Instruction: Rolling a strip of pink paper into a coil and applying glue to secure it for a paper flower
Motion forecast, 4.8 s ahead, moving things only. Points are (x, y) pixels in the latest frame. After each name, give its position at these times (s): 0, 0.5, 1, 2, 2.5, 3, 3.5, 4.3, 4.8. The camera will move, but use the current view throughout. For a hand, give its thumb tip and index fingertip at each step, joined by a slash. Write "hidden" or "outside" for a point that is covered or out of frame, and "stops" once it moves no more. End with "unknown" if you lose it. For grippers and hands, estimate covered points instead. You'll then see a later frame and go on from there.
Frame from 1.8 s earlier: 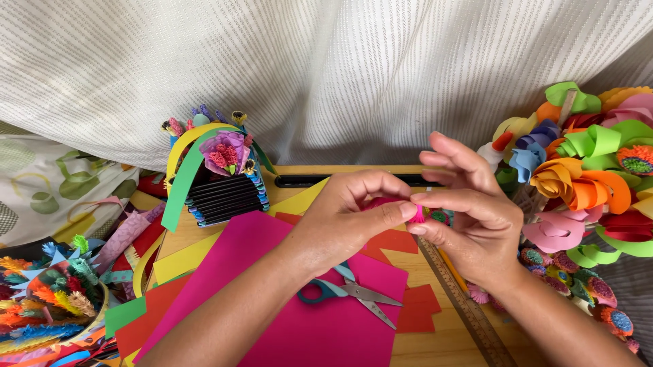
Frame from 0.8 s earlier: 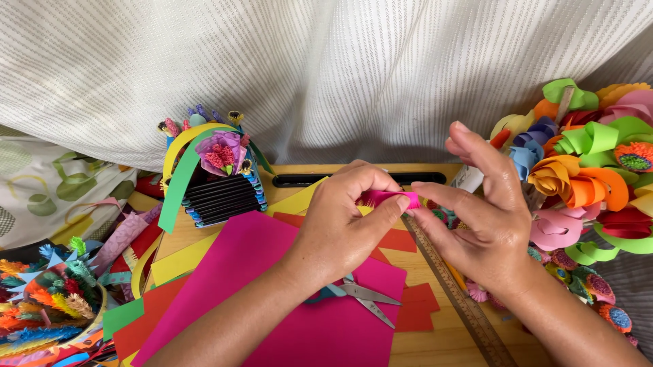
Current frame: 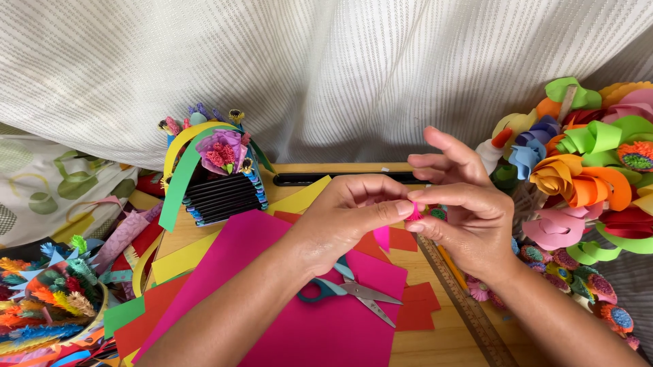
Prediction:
pink fringed paper strip coil: (413, 212) (412, 206) (421, 218) (417, 211) (423, 221) (426, 225) (414, 217) (412, 210) (417, 210)
left hand: (412, 208)/(422, 206) (415, 204)/(407, 205) (424, 212)/(414, 214) (416, 205)/(406, 209) (424, 216)/(423, 220) (422, 219)/(431, 220) (416, 207)/(407, 214) (408, 202)/(400, 207) (411, 205)/(419, 201)
right hand: (411, 225)/(415, 197) (409, 217)/(419, 190) (415, 216)/(426, 207) (415, 209)/(418, 197) (414, 229)/(423, 209) (411, 237)/(421, 210) (409, 217)/(413, 192) (407, 222)/(410, 196) (413, 228)/(413, 197)

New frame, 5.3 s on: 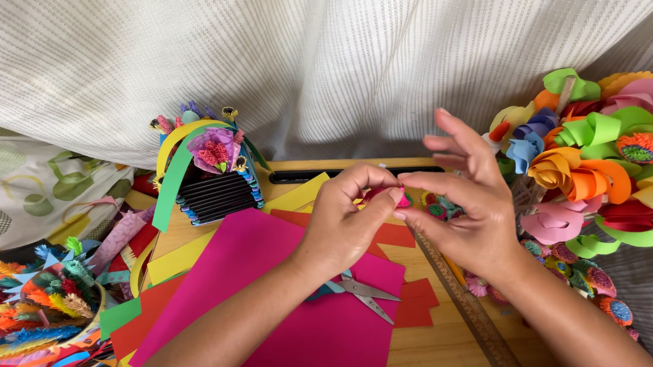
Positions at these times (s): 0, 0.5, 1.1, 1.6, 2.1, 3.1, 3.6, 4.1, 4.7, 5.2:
pink fringed paper strip coil: (401, 199) (406, 199) (401, 203) (406, 227) (410, 214) (407, 206) (410, 206) (409, 206) (420, 217) (409, 204)
left hand: (400, 190)/(398, 195) (404, 196)/(397, 201) (397, 200)/(388, 211) (411, 213)/(416, 216) (405, 211)/(411, 206) (405, 200)/(407, 200) (409, 200)/(401, 203) (404, 198)/(398, 205) (413, 212)/(425, 207) (406, 199)/(407, 198)
right hand: (397, 208)/(402, 179) (406, 199)/(406, 187) (406, 205)/(401, 189) (405, 239)/(400, 214) (406, 227)/(407, 203) (404, 222)/(409, 185) (407, 202)/(407, 188) (406, 212)/(407, 191) (414, 231)/(414, 200) (405, 211)/(406, 188)

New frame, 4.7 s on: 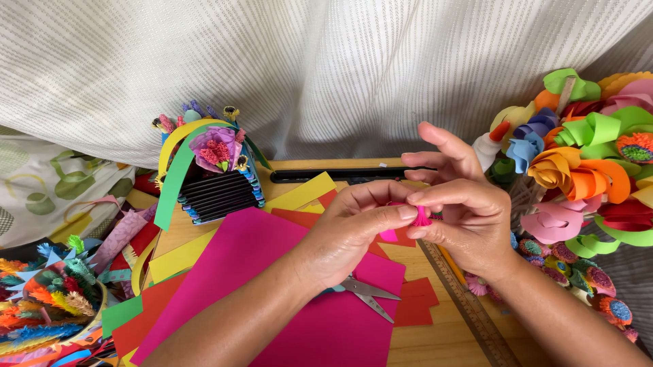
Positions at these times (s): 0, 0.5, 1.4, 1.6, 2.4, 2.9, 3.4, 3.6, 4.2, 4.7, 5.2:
pink fringed paper strip coil: (420, 216) (409, 203) (412, 202) (419, 209) (409, 207) (405, 201) (404, 206) (406, 209) (413, 208) (405, 202) (402, 199)
left hand: (413, 212)/(425, 207) (407, 199)/(407, 198) (408, 193)/(402, 200) (412, 202)/(421, 199) (408, 197)/(412, 198) (401, 197)/(399, 198) (397, 197)/(394, 200) (402, 201)/(399, 204) (408, 202)/(424, 201) (402, 194)/(402, 198) (397, 193)/(391, 199)
right hand: (414, 231)/(414, 200) (405, 210)/(406, 188) (411, 210)/(414, 187) (408, 220)/(416, 194) (402, 211)/(406, 185) (407, 206)/(407, 186) (404, 211)/(408, 193) (403, 217)/(408, 196) (411, 225)/(411, 190) (409, 198)/(406, 188) (406, 201)/(403, 187)

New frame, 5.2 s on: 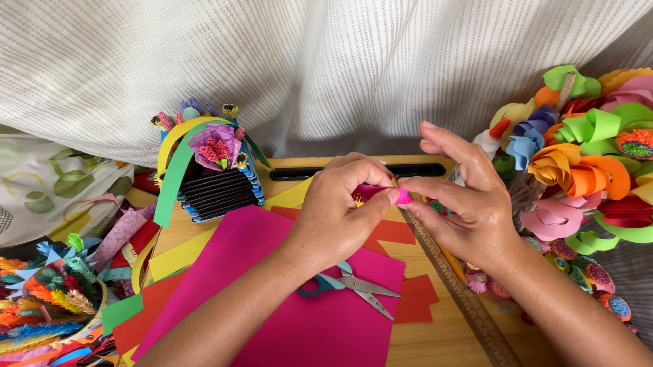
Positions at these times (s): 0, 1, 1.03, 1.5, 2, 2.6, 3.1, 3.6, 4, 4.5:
pink fringed paper strip coil: (401, 196) (411, 202) (411, 202) (409, 203) (416, 211) (416, 216) (413, 213) (407, 209) (414, 211) (413, 215)
left hand: (397, 190)/(391, 196) (408, 198)/(417, 193) (409, 199)/(414, 194) (405, 196)/(399, 201) (411, 206)/(425, 198) (412, 207)/(415, 203) (413, 208)/(409, 204) (407, 202)/(397, 205) (412, 207)/(408, 202) (414, 207)/(409, 204)
right hand: (405, 198)/(402, 184) (402, 210)/(407, 182) (403, 209)/(408, 183) (408, 205)/(407, 190) (413, 221)/(413, 196) (408, 216)/(407, 193) (410, 214)/(406, 193) (406, 213)/(405, 195) (410, 217)/(411, 193) (408, 220)/(409, 195)

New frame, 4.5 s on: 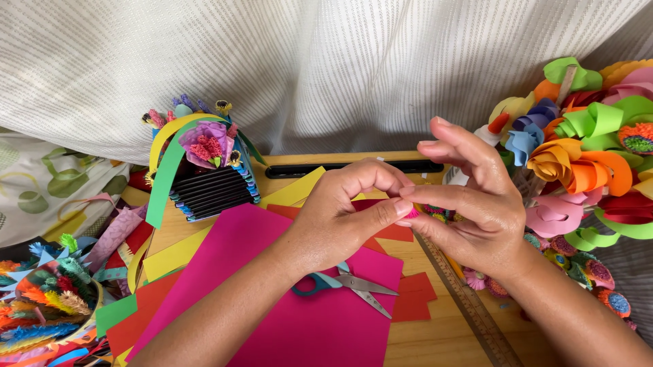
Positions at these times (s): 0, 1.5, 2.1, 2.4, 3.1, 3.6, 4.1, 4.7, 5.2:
left hand: (411, 205)/(405, 203) (404, 200)/(395, 204) (405, 199)/(399, 204) (405, 204)/(421, 199) (410, 203)/(402, 205) (408, 199)/(402, 207) (405, 201)/(393, 205) (410, 209)/(420, 201) (412, 200)/(405, 202)

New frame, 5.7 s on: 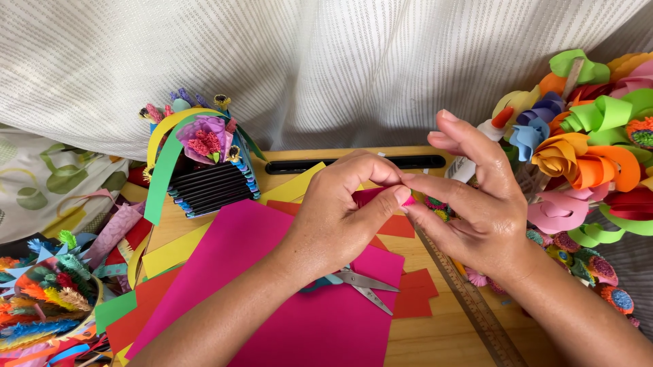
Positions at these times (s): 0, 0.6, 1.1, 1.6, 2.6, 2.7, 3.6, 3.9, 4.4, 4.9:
pink fringed paper strip coil: (406, 200) (415, 212) (393, 203) (394, 197) (407, 205) (407, 206) (416, 216) (414, 208) (409, 203) (423, 214)
left hand: (407, 188)/(401, 196) (412, 206)/(423, 197) (415, 210)/(414, 203) (415, 205)/(407, 202) (405, 199)/(394, 204) (404, 198)/(393, 205) (415, 207)/(413, 208) (412, 198)/(405, 199) (407, 193)/(398, 199) (414, 209)/(423, 200)
right hand: (407, 198)/(404, 179) (413, 213)/(414, 189) (408, 213)/(409, 190) (408, 203)/(403, 188) (406, 202)/(403, 190) (404, 205)/(403, 191) (410, 217)/(413, 188) (411, 201)/(411, 185) (411, 198)/(409, 183) (419, 225)/(420, 194)

